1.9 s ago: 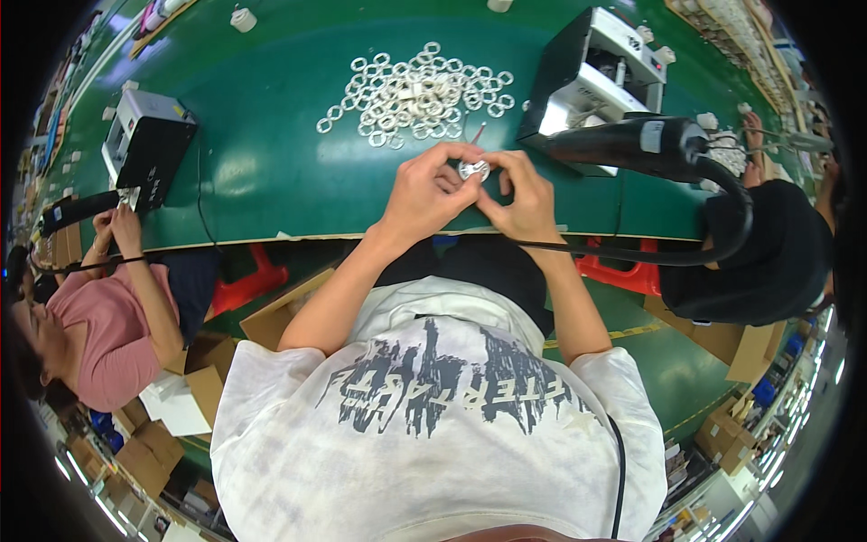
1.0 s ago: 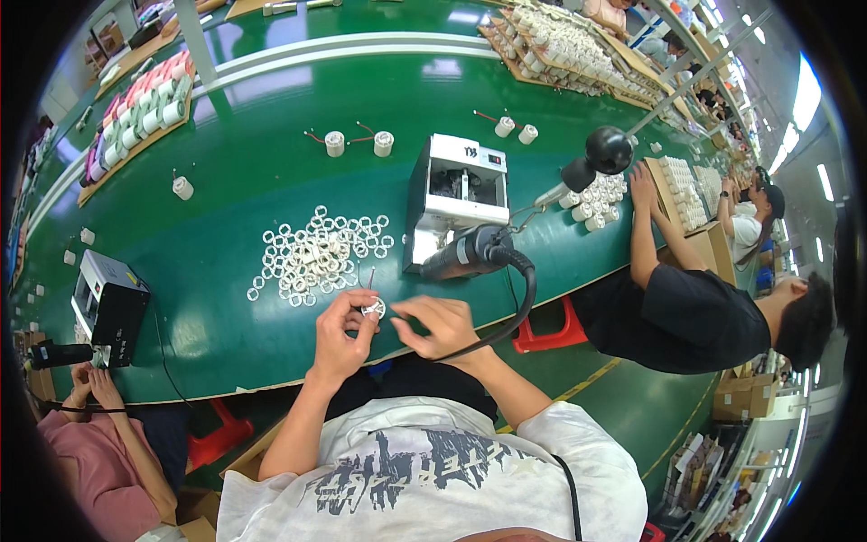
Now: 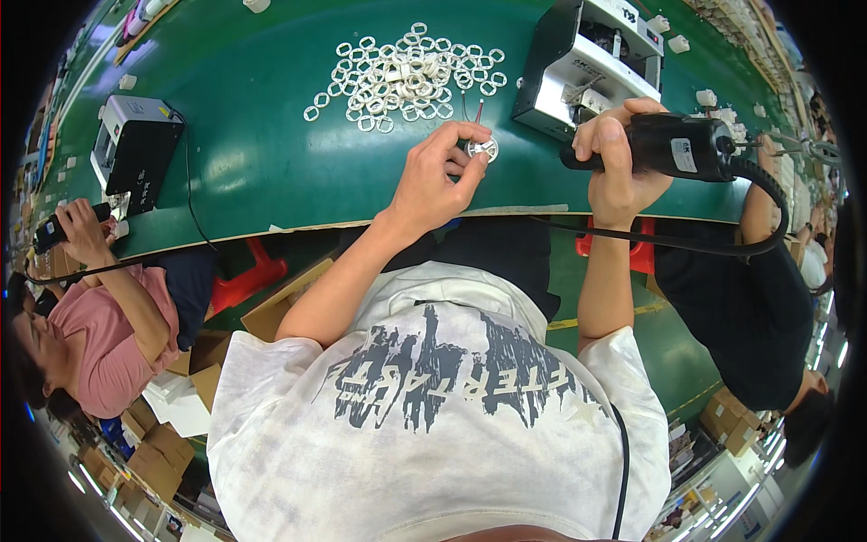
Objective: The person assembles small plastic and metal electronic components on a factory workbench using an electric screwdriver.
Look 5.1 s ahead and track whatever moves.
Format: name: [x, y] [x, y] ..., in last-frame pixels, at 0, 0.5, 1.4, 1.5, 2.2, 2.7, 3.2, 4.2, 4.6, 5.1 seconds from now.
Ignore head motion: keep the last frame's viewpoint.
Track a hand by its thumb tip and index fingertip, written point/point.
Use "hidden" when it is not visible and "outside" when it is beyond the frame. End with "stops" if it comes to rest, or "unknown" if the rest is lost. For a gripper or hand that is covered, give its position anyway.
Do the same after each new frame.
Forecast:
white cylindrical component with wires: [481, 149] [482, 149] [499, 156] [499, 156] [492, 150] [500, 151] [497, 150] [501, 155] [498, 151] [489, 151]
black electric screwdriver: [657, 146] [664, 148] [658, 139] [649, 137] [606, 120] [704, 161] [646, 147] [714, 166] [674, 142] [604, 121]
left hand: [479, 158]/[481, 141] [479, 158]/[483, 142] [497, 162]/[497, 144] [499, 162]/[498, 144] [500, 160]/[496, 141] [502, 159]/[500, 143] [507, 165]/[499, 140] [507, 171]/[499, 146] [504, 164]/[499, 139] [509, 167]/[501, 139]
right hand: [603, 122]/[622, 94] [617, 123]/[632, 91] [594, 100]/[619, 86] [580, 104]/[607, 88] [526, 102]/[551, 93] [653, 105]/[683, 101] [575, 112]/[603, 93] [670, 113]/[697, 112] [616, 108]/[638, 94] [530, 101]/[551, 90]

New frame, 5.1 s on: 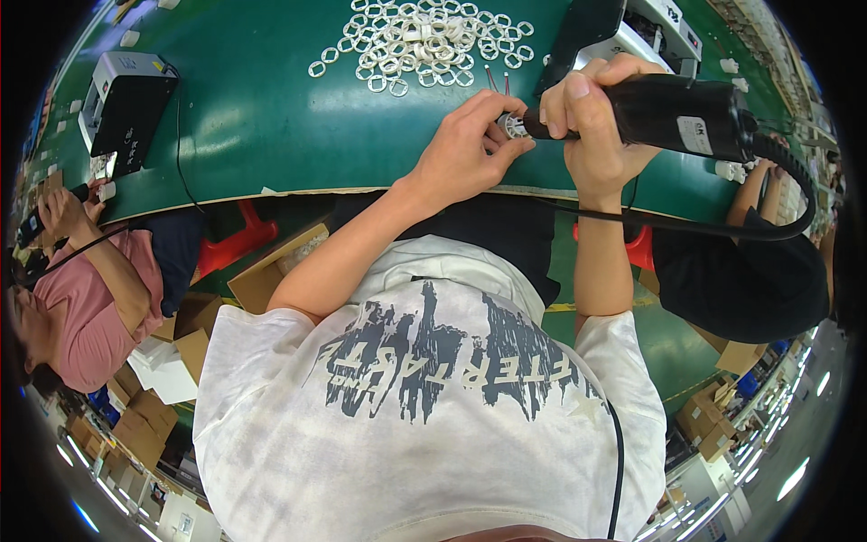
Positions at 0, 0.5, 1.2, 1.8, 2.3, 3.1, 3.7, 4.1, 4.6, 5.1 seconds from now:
white cylindrical component with wires: [512, 126] [512, 129] outside outside outside outside outside outside outside hidden
white cylindrical component with wires: [130, 39] [130, 39] [130, 39] [130, 39] [130, 39] [130, 39] [130, 39] [130, 39] outside [351, 40]
left hand: [526, 146]/[521, 114] [524, 148]/[519, 118] outside [375, 1]/outside [471, 215]/[470, 207] [469, 189]/[474, 176] [473, 228]/[481, 212] [268, 4]/outside outside/[169, 1] [378, 62]/[355, 28]
right hand: [572, 80]/[595, 72] [557, 84]/[580, 72] [505, 133]/[516, 128] [472, 94]/[472, 82] [477, 86]/[486, 85] [480, 96]/[489, 96] [466, 110]/[480, 114] [457, 113]/[470, 115] [463, 116]/[477, 119] [470, 117]/[480, 105]

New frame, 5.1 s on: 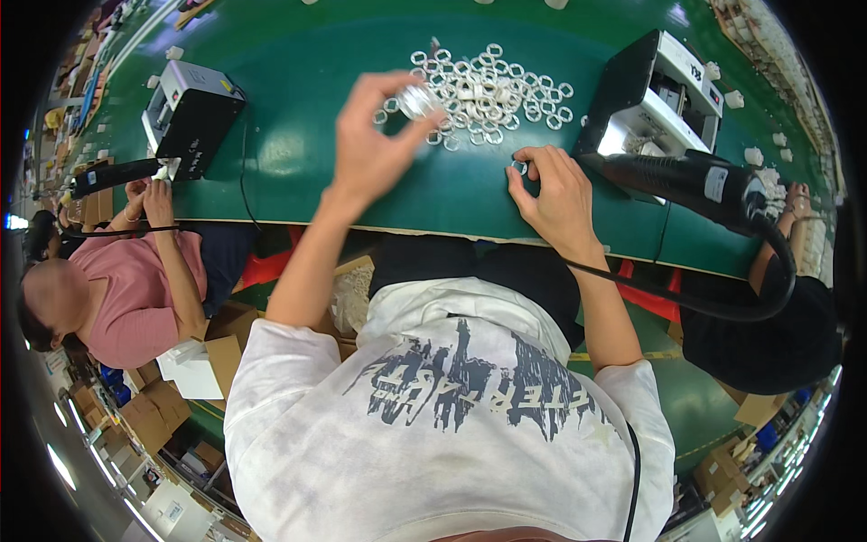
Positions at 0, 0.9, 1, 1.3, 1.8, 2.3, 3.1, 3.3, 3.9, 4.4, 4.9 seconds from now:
white cylindrical component with wires: [417, 102] [529, 183] stops
small white plastic ring: [519, 167] [553, 184] [558, 181] [537, 178] [529, 179] stops
left hand: [435, 116]/[416, 83] [529, 176]/[530, 156] [530, 180]/[529, 151] [529, 199]/[530, 146] [528, 197]/[527, 146] [528, 192]/[523, 173] [527, 196]/[526, 169] [528, 194]/[523, 175] [530, 196]/[526, 172] [530, 196]/[518, 171] [527, 194]/[516, 173]
right hand: [514, 172]/[524, 162] [548, 194]/[560, 178] [550, 194]/[561, 176] [536, 191]/[537, 165] [535, 190]/[540, 168] [549, 206]/[540, 170] [546, 205]/[540, 170] [542, 205]/[540, 169] [529, 203]/[537, 167] stops

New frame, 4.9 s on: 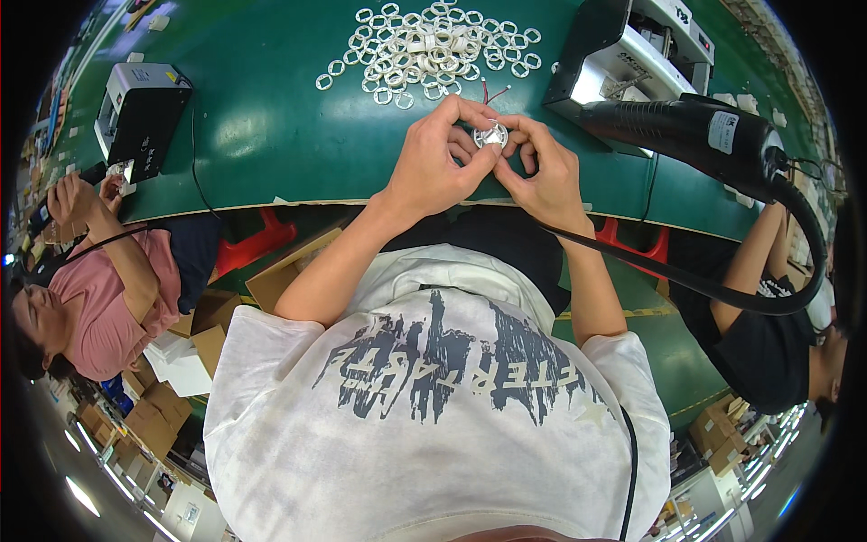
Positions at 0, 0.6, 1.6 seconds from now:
black electric screwdriver: [681, 130] [681, 130] [743, 194]
white cylindrical component with wires: [490, 135] [491, 136] [518, 126]
small white plastic ring: [490, 135] [491, 135] [518, 124]
left hand: [493, 149]/[480, 128] [493, 149]/[486, 126] [517, 137]/[511, 120]

